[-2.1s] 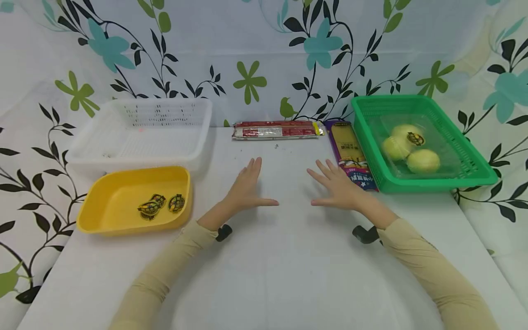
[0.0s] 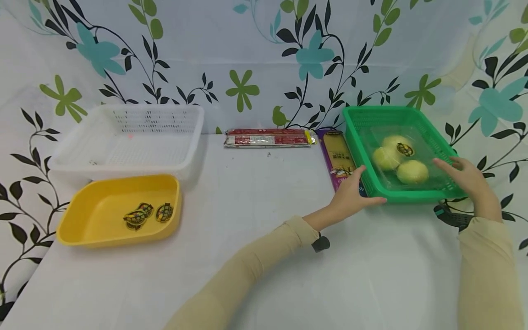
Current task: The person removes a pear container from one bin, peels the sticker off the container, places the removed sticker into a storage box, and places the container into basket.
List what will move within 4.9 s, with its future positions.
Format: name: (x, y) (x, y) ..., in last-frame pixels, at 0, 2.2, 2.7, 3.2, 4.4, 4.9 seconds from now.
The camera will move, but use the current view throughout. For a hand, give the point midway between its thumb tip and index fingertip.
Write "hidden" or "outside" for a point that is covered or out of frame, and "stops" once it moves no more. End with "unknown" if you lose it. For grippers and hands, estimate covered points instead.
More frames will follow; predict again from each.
clear plastic container of pears: (401, 158) (401, 158) (400, 156) hidden (404, 154) (407, 145)
round black and yellow sticker with white back: (405, 148) (405, 148) (403, 147) hidden (404, 143) (411, 133)

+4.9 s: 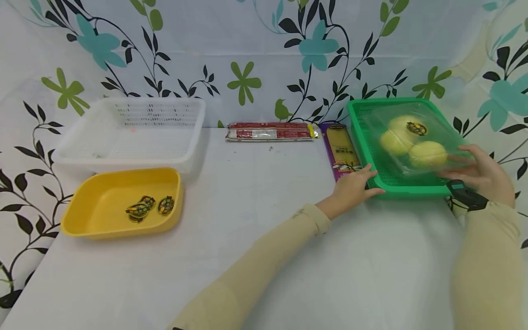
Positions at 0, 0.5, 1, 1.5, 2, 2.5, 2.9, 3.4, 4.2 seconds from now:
clear plastic container of pears: (412, 141) (416, 140) (413, 136) (392, 135) (362, 145) (327, 161) (308, 169) (295, 173) (268, 172)
round black and yellow sticker with white back: (417, 128) (420, 128) (418, 121) (396, 121) (368, 130) (334, 148) (311, 157) (297, 162) (270, 166)
left hand: (376, 183) (377, 181) (378, 180) (344, 173) (297, 162) (263, 145) (258, 154) (245, 159) (225, 176)
right hand: (449, 152) (456, 150) (454, 142) (429, 139) (402, 140) (365, 150) (343, 152) (327, 150) (309, 157)

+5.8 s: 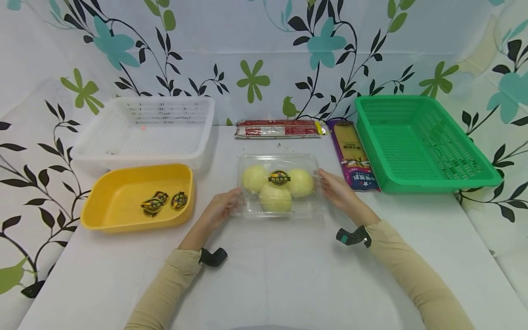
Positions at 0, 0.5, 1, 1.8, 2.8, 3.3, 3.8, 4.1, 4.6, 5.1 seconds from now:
right hand: (314, 170) (315, 174) (318, 172) (285, 161) (268, 182) (269, 183) (271, 181) (272, 180) (276, 178) (281, 175)

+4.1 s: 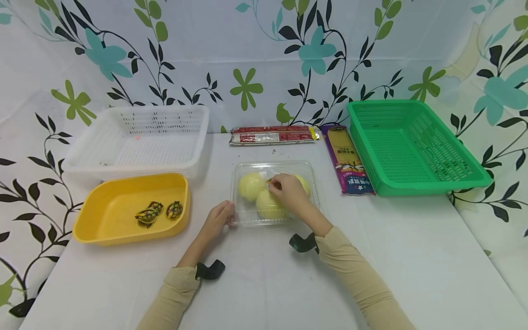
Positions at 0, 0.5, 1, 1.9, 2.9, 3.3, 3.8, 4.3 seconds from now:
round black and yellow sticker with white back: (275, 184) (276, 184) (280, 184) (284, 183) (288, 179) (286, 174) (275, 175) (243, 169)
left hand: (227, 210) (227, 209) (227, 210) (226, 212) (227, 212) (228, 212) (225, 211) (186, 201)
right hand: (267, 186) (270, 184) (276, 181) (285, 181) (292, 176) (294, 173) (282, 174) (253, 167)

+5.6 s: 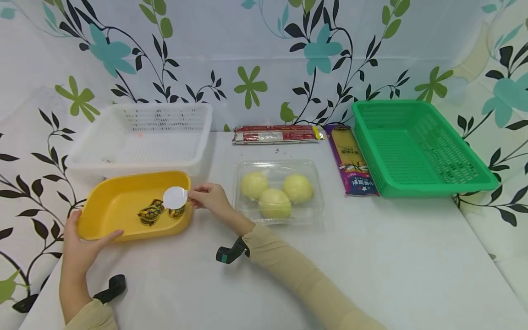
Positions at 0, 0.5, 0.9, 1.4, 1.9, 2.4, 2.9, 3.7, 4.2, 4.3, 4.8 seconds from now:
round black and yellow sticker with white back: (175, 198) (171, 205) (175, 207) stops
left hand: (95, 221) (94, 224) (93, 223) (89, 221) (98, 196) (155, 163) (205, 172) (228, 184) (230, 194) (231, 197) (228, 198)
right hand: (183, 194) (180, 200) (178, 201) (184, 196) (207, 173) (256, 153) (314, 157) (317, 182) (315, 189) stops

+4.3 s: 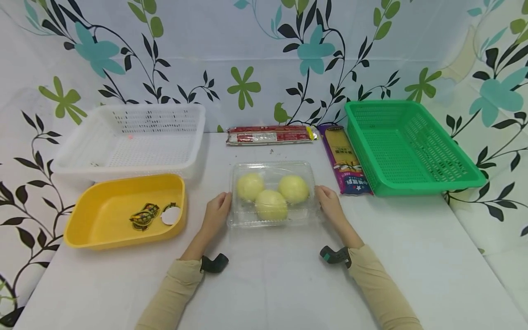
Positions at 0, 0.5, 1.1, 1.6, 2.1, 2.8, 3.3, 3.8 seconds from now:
clear plastic container of pears: (272, 193) (272, 193) (271, 183) (242, 154) (199, 140) (161, 134) (148, 128) (146, 133)
left hand: (226, 199) (223, 200) (220, 189) (185, 163) (141, 147) (100, 146) (89, 138) (97, 146)
right hand: (312, 192) (312, 192) (313, 180) (288, 157) (247, 149) (206, 138) (188, 136) (184, 139)

